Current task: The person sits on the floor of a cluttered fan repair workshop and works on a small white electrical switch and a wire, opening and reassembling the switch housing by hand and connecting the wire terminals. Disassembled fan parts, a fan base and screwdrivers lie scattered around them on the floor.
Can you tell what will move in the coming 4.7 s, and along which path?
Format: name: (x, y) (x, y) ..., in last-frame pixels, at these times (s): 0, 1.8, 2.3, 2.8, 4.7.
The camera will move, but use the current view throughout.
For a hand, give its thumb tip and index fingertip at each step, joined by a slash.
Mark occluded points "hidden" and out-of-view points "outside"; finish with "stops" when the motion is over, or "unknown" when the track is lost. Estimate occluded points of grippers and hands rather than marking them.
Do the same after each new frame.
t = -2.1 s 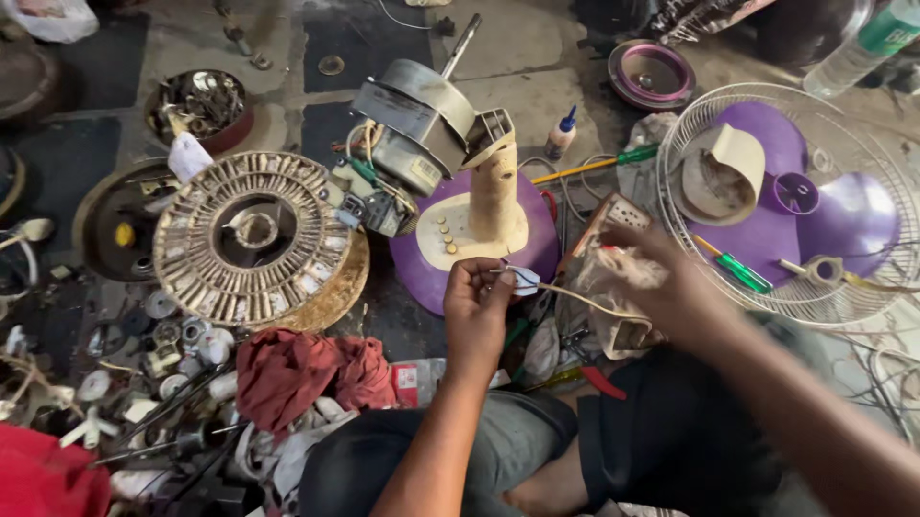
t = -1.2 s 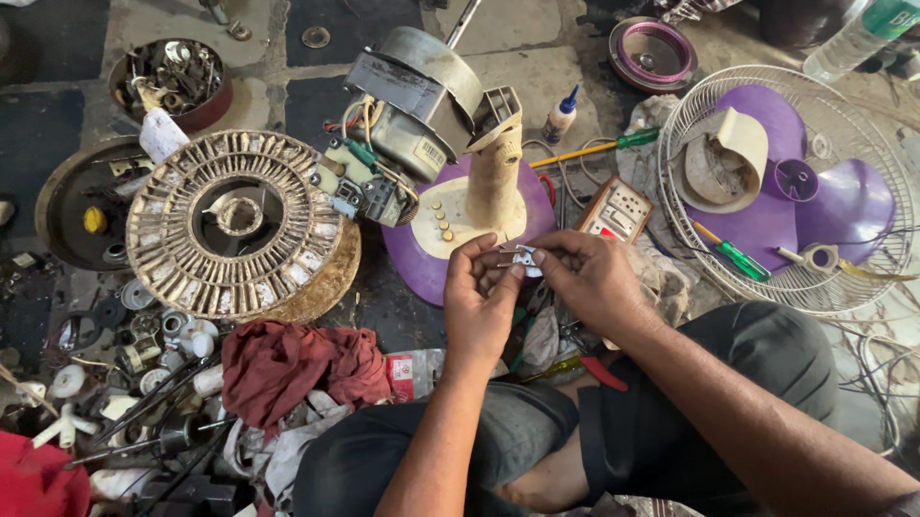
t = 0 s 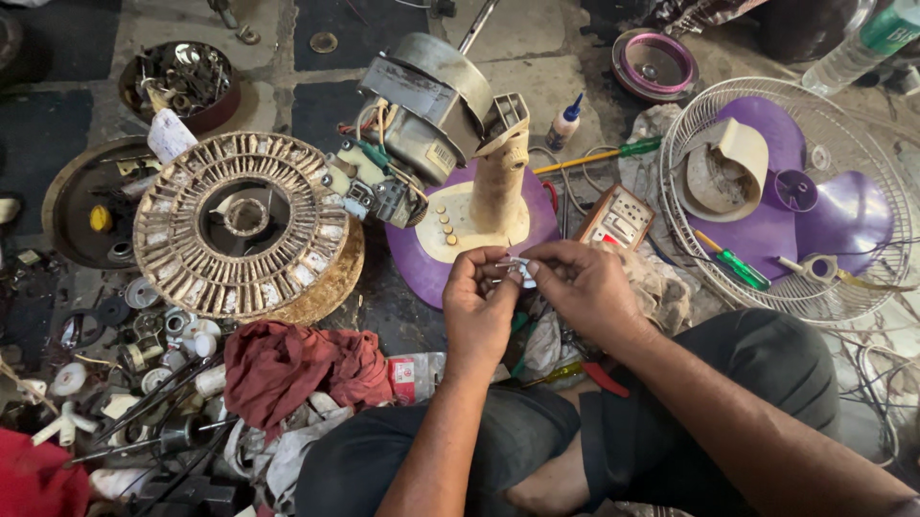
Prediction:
right hand: (534, 270)/(530, 260) (778, 195)/(703, 165) (595, 261)/(570, 243) (602, 269)/(582, 249) unknown

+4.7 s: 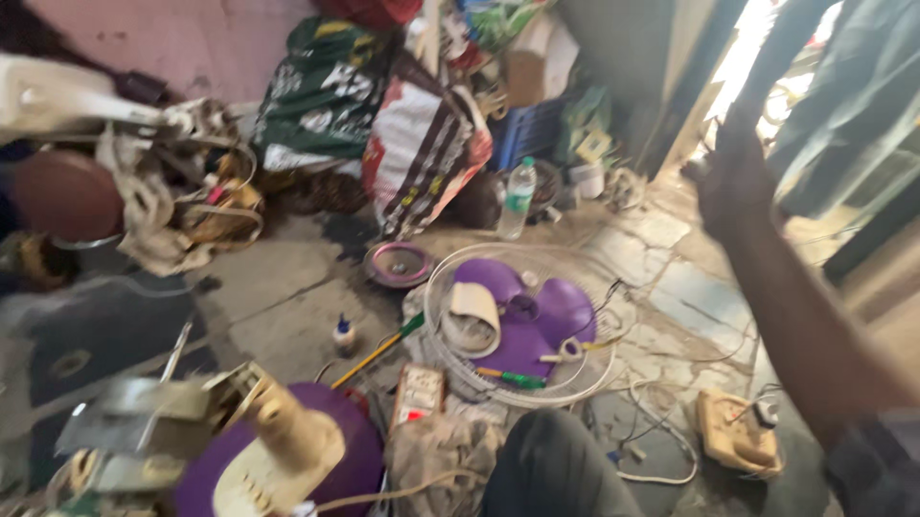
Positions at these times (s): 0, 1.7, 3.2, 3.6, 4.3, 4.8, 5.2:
small white plug body with metal pins: hidden hidden (385, 514) outside outside (410, 516) outside
beige power cord: hidden (372, 504) (446, 485) outside hidden hidden hidden
right hand: (739, 94)/(722, 72) (557, 365)/(518, 375) (427, 278)/(420, 268) unknown

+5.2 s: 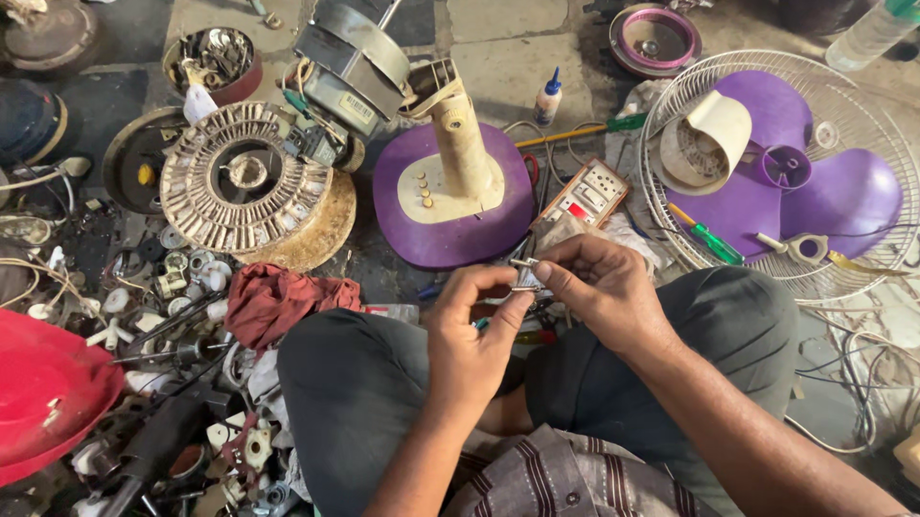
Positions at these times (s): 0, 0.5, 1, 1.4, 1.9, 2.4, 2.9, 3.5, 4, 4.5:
small white plug body with metal pins: (528, 277) (518, 279) (522, 286) (519, 285) (519, 285) (522, 289) (534, 295) (528, 291) stops
left hand: (522, 291)/(506, 272) (506, 282)/(501, 283) (508, 282)/(508, 273) (504, 280)/(505, 270) (502, 283)/(501, 271) (507, 287)/(506, 277) (521, 291)/(524, 282) (524, 300)/(513, 270) (515, 302)/(515, 285) (515, 302)/(514, 286)
right hand: (541, 270)/(542, 268) (529, 276)/(531, 271) (537, 287)/(531, 269) (550, 301)/(541, 266) (544, 295)/(533, 275) (539, 292)/(530, 274) (540, 296)/(539, 293) (537, 291)/(534, 293) stops

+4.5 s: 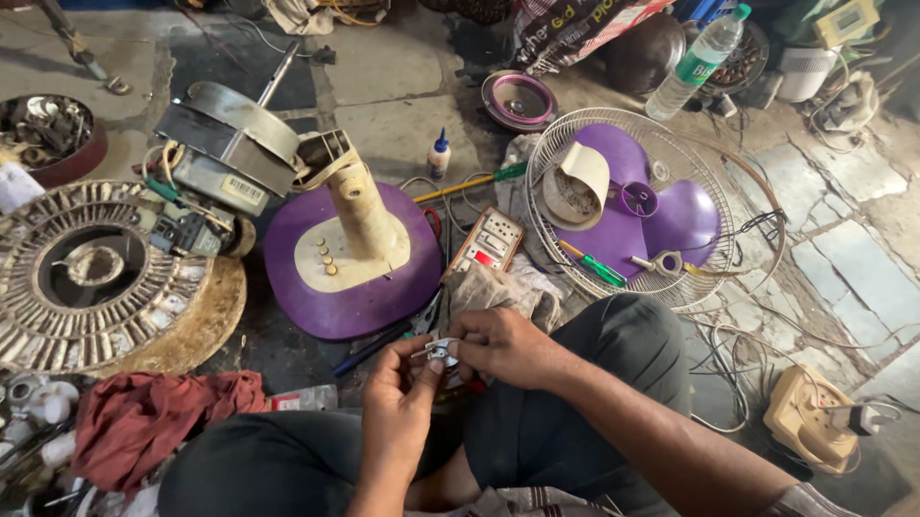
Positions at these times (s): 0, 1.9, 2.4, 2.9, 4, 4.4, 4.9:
small white plug body with metal pins: (443, 352) (382, 363) hidden hidden (454, 292) (453, 294) (449, 298)
left hand: (437, 360)/(433, 344) (364, 360)/(358, 351) unknown

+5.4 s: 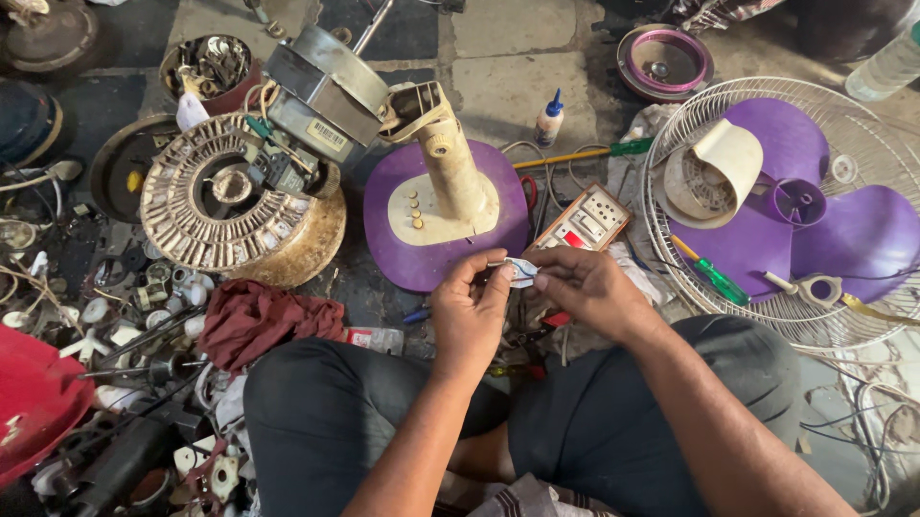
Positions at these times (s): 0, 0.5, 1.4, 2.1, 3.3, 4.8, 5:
small white plug body with metal pins: (519, 271) (523, 277) (426, 287) (435, 286) (436, 294) (440, 304) (438, 304)
small white plug cover: hidden hidden (441, 355) (444, 353) (430, 288) (436, 298) (434, 299)
beige power cord: hidden hidden (473, 296) (494, 303) hidden hidden hidden
left hand: (508, 268)/(504, 255) (516, 273)/(512, 258) (410, 284)/(411, 274) (423, 282)/(424, 269) (435, 291)/(433, 272) (440, 309)/(436, 289) (445, 309)/(441, 287)
right hand: (539, 283)/(527, 259) (531, 279)/(520, 276) (501, 329)/(489, 314) (464, 361)/(444, 334) (443, 309)/(439, 277) (456, 310)/(453, 291) (455, 309)/(451, 292)

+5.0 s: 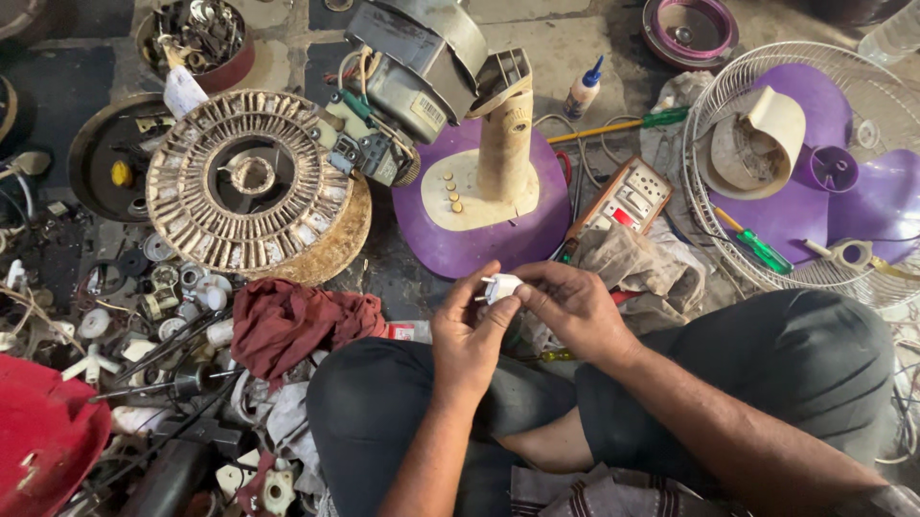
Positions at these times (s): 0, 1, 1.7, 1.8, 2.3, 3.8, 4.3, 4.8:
small white plug body with metal pins: (500, 290) (513, 293) (517, 285) (517, 286) (523, 284) (529, 291) (524, 305) (526, 298)
small white plug cover: (505, 286) (514, 293) (521, 281) (520, 282) (526, 281) (532, 287) (527, 301) (529, 296)
left hand: (512, 295)/(503, 272) (527, 296)/(516, 277) (523, 287)/(515, 273) (524, 290)/(517, 273) (516, 292)/(509, 269) (520, 297)/(516, 276) (538, 304)/(522, 290) (548, 292)/(527, 294)
right hand: (519, 294)/(511, 276) (524, 283)/(521, 273) (536, 298)/(530, 281) (535, 298)/(532, 280) (540, 296)/(536, 268) (544, 304)/(539, 286) (541, 310)/(532, 293) (550, 319)/(539, 273)

